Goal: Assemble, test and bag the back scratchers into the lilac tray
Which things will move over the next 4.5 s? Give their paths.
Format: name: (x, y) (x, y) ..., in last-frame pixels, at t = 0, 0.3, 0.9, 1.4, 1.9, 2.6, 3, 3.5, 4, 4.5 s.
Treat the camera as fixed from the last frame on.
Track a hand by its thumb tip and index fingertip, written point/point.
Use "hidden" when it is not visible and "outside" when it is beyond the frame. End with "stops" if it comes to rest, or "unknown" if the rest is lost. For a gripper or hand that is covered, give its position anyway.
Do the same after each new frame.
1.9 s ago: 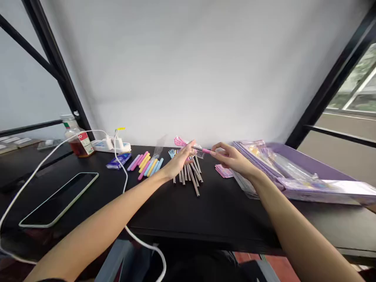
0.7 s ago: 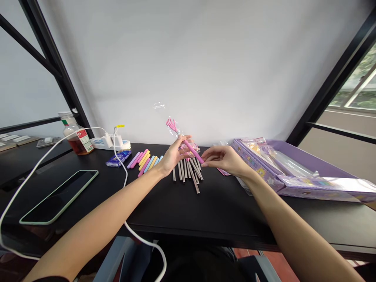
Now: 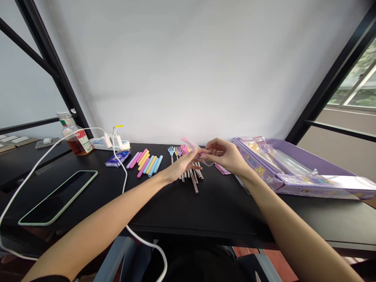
pink back scratcher: (193, 149) (192, 147) (190, 141) (202, 132) (219, 137) (212, 144) (211, 147) (208, 150) (192, 160) (174, 174)
clear plastic bag: (194, 150) (192, 149) (190, 141) (202, 127) (223, 132) (215, 141) (216, 143) (214, 146) (192, 161) (180, 173)
left hand: (197, 146)/(213, 151) (192, 141)/(211, 145) (207, 158)/(212, 155) (211, 164)/(212, 168) (205, 156)/(200, 143) (194, 146)/(190, 148) (196, 151)/(192, 151) (200, 153)/(196, 153) (199, 160)/(201, 153) (183, 175)/(180, 174)
right hand: (202, 157)/(206, 151) (210, 160)/(207, 151) (204, 153)/(209, 143) (206, 160)/(203, 145) (204, 158)/(204, 145) (232, 130)/(242, 120) (234, 129)/(250, 120) (221, 137)/(223, 138) (213, 146)/(211, 149) (220, 167)/(225, 162)

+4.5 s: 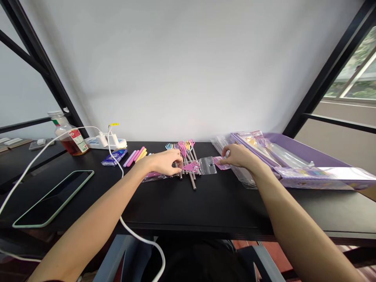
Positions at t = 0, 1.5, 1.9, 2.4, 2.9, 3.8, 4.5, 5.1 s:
clear plastic bag: (177, 170) (169, 172) stops
small pink-purple label card: (222, 162) (220, 160) (212, 156) (209, 162) (208, 160) (208, 159) (203, 161) (203, 162)
left hand: (180, 171)/(177, 171) (204, 175)/(208, 165) (202, 172)/(207, 160) (202, 172)/(205, 154) (201, 171)/(202, 152) stops
right hand: (218, 162)/(223, 158) (211, 153)/(219, 160) (214, 162)/(214, 163) (208, 165)/(209, 164) (208, 162)/(214, 155) (207, 165)/(211, 158) (206, 166)/(210, 163) (204, 161)/(209, 162)

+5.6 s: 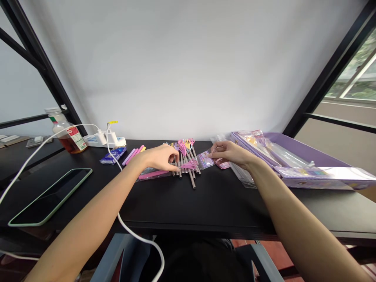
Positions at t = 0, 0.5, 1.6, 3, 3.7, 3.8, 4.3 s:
pink back scratcher: (169, 170) (169, 170) (185, 152) (274, 145) (273, 147) stops
clear plastic bag: (173, 169) (173, 168) (185, 153) (272, 143) (272, 146) (272, 146) (272, 149)
small pink-purple label card: (205, 160) (204, 159) (180, 109) (257, 123) (257, 126) (257, 127) (257, 130)
left hand: (181, 170)/(176, 165) (180, 171)/(173, 168) (192, 137)/(186, 138) (253, 156)/(250, 155) (258, 160)/(258, 156) (250, 159)/(250, 155) (187, 145)/(186, 148)
right hand: (206, 158)/(214, 155) (207, 144)/(209, 156) (200, 144)/(200, 156) (278, 152)/(279, 153) (264, 137)/(258, 137) (255, 138)/(249, 139) (210, 148)/(209, 150)

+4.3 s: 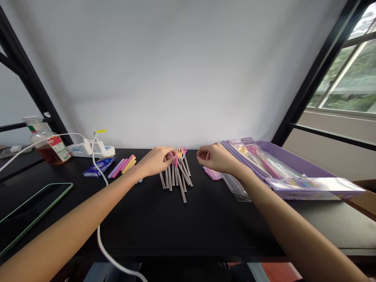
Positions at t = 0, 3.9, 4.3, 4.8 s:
left hand: (178, 157)/(177, 159) (158, 223)/(145, 203) (191, 203)/(166, 189) (187, 165)/(170, 158)
right hand: (202, 159)/(200, 161) (194, 168)/(192, 169) stops

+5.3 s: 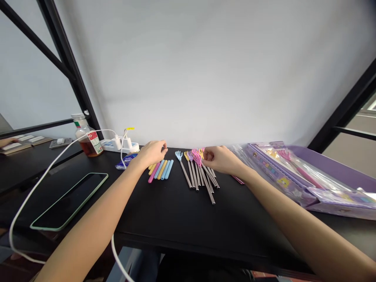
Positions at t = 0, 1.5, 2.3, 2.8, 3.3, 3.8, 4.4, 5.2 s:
blue claw on telescopic metal rod: (184, 169) (204, 153) (232, 151) (237, 148) (253, 144) (257, 144) (251, 155) (229, 156)
blue handle grip: (169, 169) (169, 169) (188, 173) (188, 170) (205, 158) (205, 162) (204, 161) (193, 157)
left hand: (165, 151)/(165, 152) (185, 148)/(184, 157) (189, 170)/(183, 169) (189, 170)/(191, 160) (209, 163)/(211, 159) (209, 164)/(212, 156) (210, 164)/(211, 157) (200, 159)/(198, 156)
right hand: (206, 162)/(207, 162) (201, 155)/(199, 148) (218, 151)/(223, 153) (221, 149)/(227, 151) (248, 131)/(245, 142) (248, 132)/(243, 148) (229, 146)/(227, 173) (231, 149)/(246, 163)

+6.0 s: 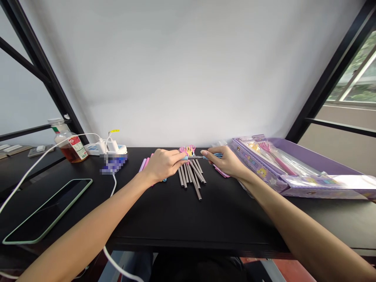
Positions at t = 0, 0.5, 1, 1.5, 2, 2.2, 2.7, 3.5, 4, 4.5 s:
blue claw on telescopic metal rod: (206, 157) (199, 150) (207, 142) (214, 140) (185, 144) (189, 146) (180, 146) (198, 144) (209, 145) (205, 147)
blue handle grip: (180, 158) (171, 154) (135, 167) (114, 160) (77, 158) (91, 162) (93, 156) (153, 151) (184, 150) (185, 150)
left hand: (188, 159)/(185, 159) (183, 154)/(185, 153) (184, 154)/(183, 153) (162, 148)/(163, 151) (182, 147)/(184, 145) (180, 148)/(181, 147) (178, 147)/(169, 152) (186, 148)/(183, 148) (194, 150)/(189, 151) (195, 153)/(192, 151)
right hand: (201, 151)/(213, 164) (200, 149)/(205, 155) (232, 125)/(229, 134) (264, 128)/(260, 132) (227, 129)/(225, 137) (255, 122)/(246, 132) (237, 128)/(232, 133) (217, 132)/(207, 138) (210, 138)/(200, 140) (199, 148)/(199, 148)

